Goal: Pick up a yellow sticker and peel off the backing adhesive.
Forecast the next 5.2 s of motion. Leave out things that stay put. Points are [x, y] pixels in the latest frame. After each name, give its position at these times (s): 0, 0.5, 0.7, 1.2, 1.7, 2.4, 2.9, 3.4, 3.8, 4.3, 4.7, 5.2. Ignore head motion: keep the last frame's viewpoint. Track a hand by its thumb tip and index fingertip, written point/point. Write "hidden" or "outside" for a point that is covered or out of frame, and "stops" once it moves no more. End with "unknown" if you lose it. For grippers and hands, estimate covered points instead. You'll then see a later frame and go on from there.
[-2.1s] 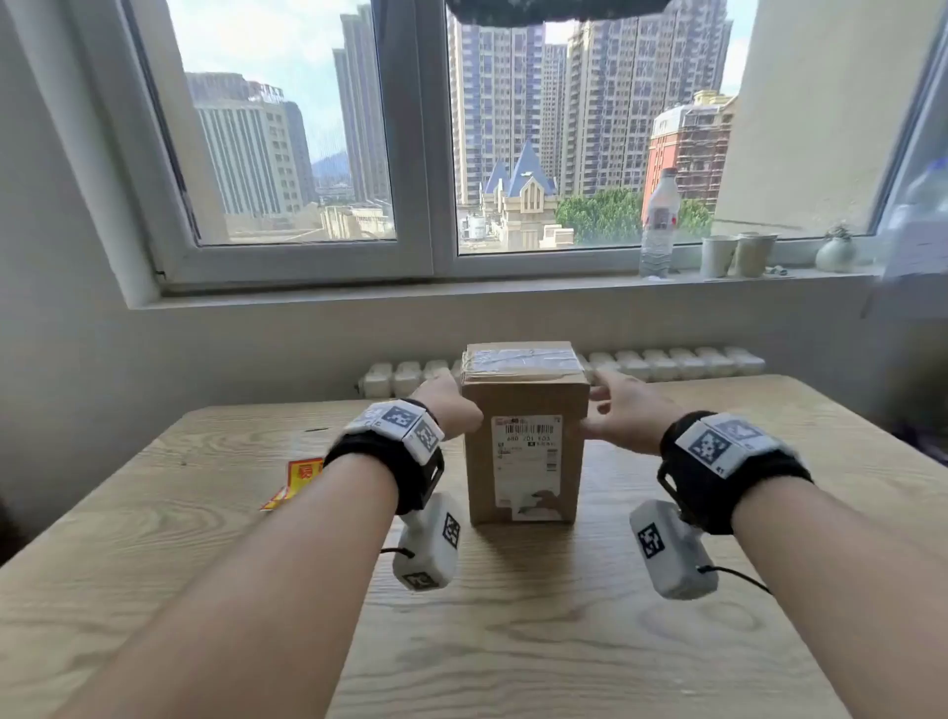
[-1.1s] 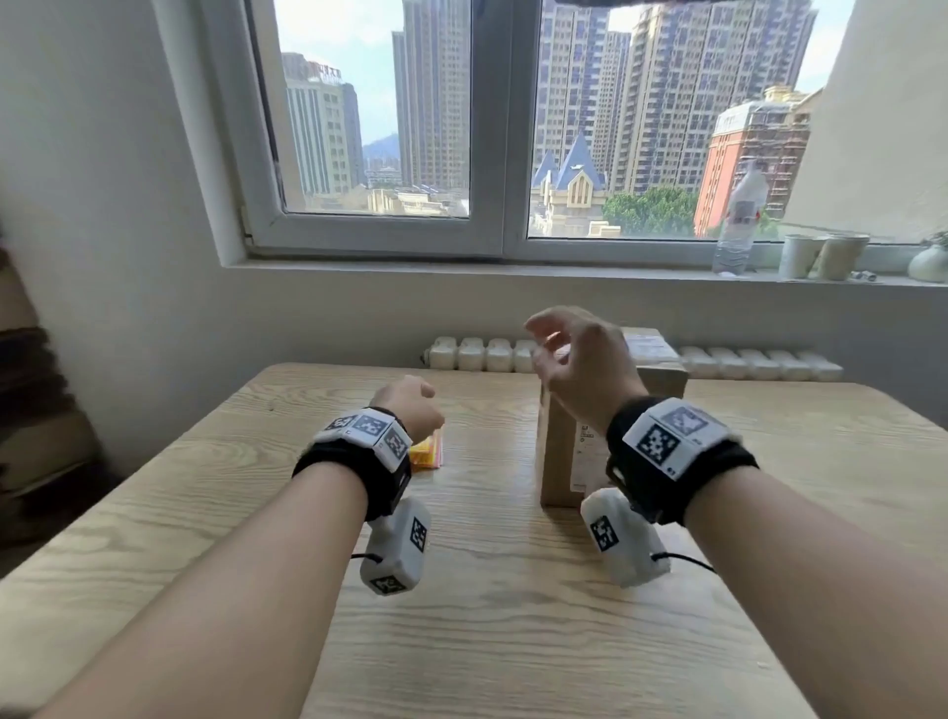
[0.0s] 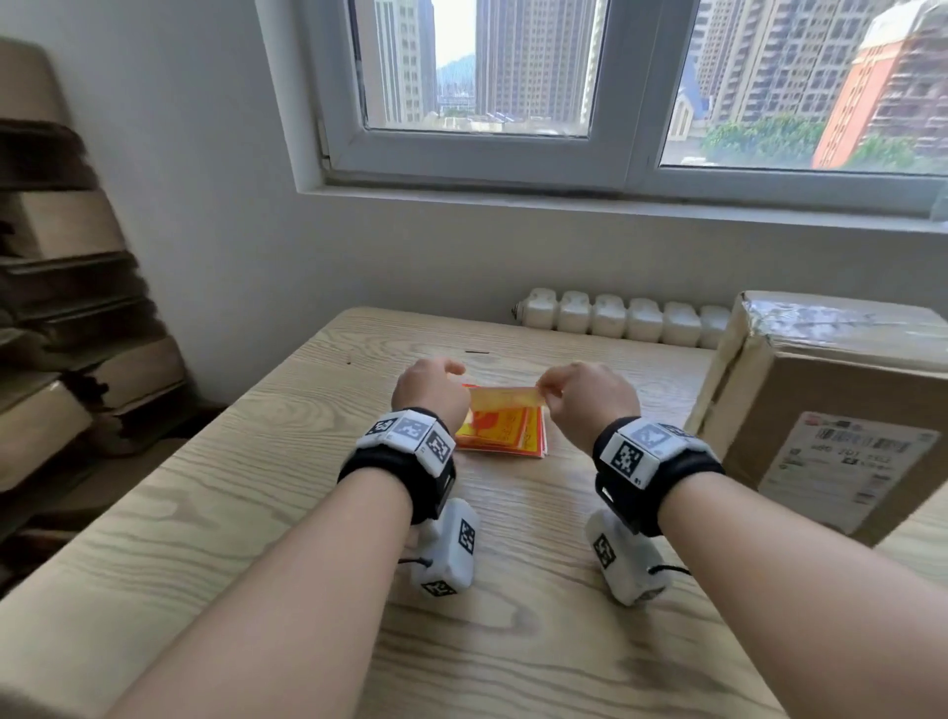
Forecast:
yellow and red fragile sticker: [502, 400] [591, 408] [647, 465] [741, 616] [776, 695] [795, 698] [801, 710] outside [794, 709] [809, 711] [843, 683] [814, 651]
left hand: [449, 390]/[465, 369] [514, 401]/[530, 423] [546, 440]/[560, 449] [641, 523]/[649, 527] [677, 552]/[672, 533] [709, 544]/[700, 547] [701, 569]/[698, 568] [703, 579]/[694, 559] [697, 582]/[691, 558] [724, 557]/[710, 574] [680, 550]/[675, 553] [662, 554]/[657, 539]
right hand: [550, 387]/[533, 396] [629, 418]/[607, 417] [663, 483]/[636, 458] [666, 534]/[645, 508] [688, 546]/[667, 543] [698, 547]/[684, 551] [698, 559]/[682, 565] [697, 564]/[689, 576] [714, 550]/[703, 564] [730, 536]/[718, 563] [790, 501]/[738, 561] [718, 572]/[716, 566]

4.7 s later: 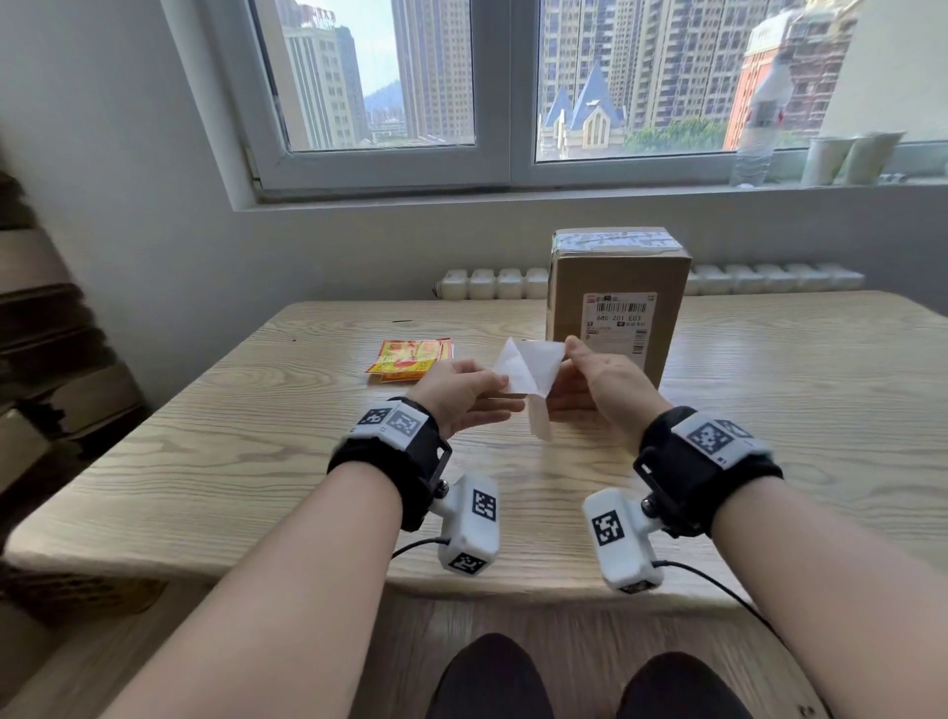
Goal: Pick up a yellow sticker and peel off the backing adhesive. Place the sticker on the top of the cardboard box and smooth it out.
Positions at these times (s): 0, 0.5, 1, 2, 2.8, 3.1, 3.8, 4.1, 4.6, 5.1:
yellow and red fragile sticker: [539, 378] [540, 379] [532, 365] [533, 388] [534, 383] [537, 387] [555, 369] [558, 356] [533, 339] [580, 213]
white sticker backing paper: [514, 371] [517, 379] [512, 360] [495, 379] [496, 378] [466, 387] [442, 409] [485, 417] stops
left hand: [510, 382]/[504, 380] [502, 389]/[496, 378] [532, 365]/[519, 384] [515, 375]/[497, 383] [492, 359]/[503, 369] [448, 371]/[451, 372] [421, 387]/[413, 403] [464, 338]/[458, 368] [501, 327]/[510, 343] [527, 237]/[537, 221]
right hand: [566, 339]/[544, 383] [538, 395]/[543, 399] [529, 373]/[532, 385] [521, 375]/[521, 387] [523, 368]/[522, 382] [544, 374]/[552, 385] [575, 354]/[580, 364] [567, 328]/[579, 340] [522, 360]/[563, 336] [629, 230]/[661, 210]

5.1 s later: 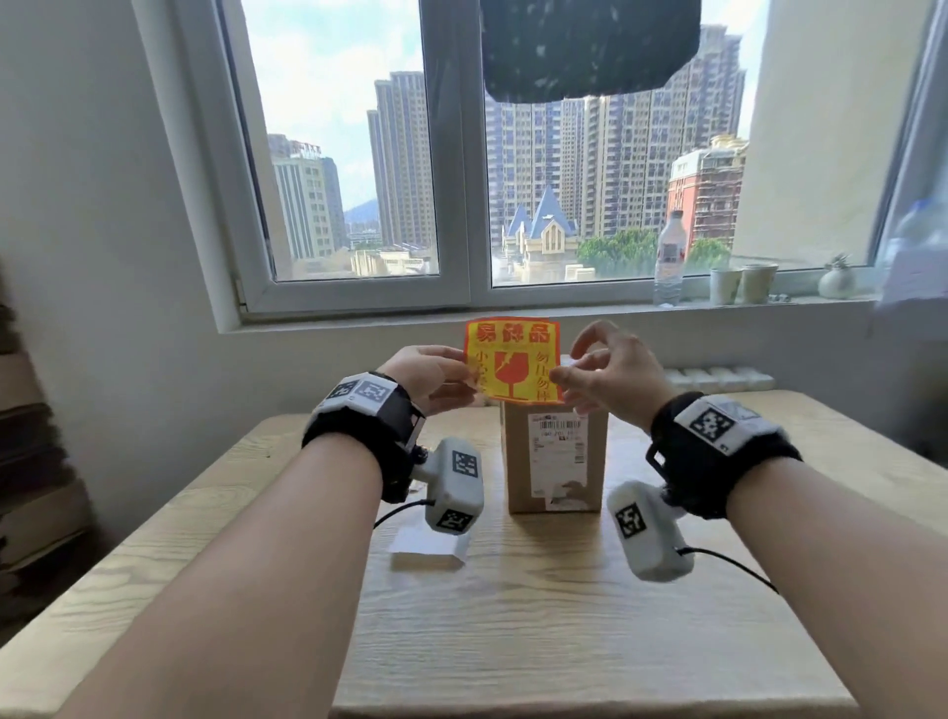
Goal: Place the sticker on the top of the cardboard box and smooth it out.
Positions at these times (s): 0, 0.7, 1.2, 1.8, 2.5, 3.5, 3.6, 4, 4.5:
brown cardboard box: [554, 439] [554, 439] [554, 439] [554, 439] [554, 439] [554, 439] [554, 439] [554, 439] [553, 397]
yellow and red fragile sticker: [512, 360] [550, 347] [549, 354] [554, 358] [550, 362] [548, 376] [548, 375] [550, 368] [549, 350]
left hand: [474, 378]/[482, 364] [529, 371]/[507, 351] [531, 377]/[513, 357] [544, 374]/[517, 357] [549, 376]/[531, 361] [533, 376]/[543, 360] [536, 370]/[530, 360] [520, 371]/[525, 385] [525, 348]/[521, 368]
right hand: [550, 374]/[571, 361] [569, 365]/[575, 351] [567, 375]/[572, 360] [566, 377]/[571, 367] [560, 378]/[567, 363] [562, 361]/[561, 353] [564, 361]/[577, 353] [582, 366]/[588, 379] [581, 346]/[577, 361]

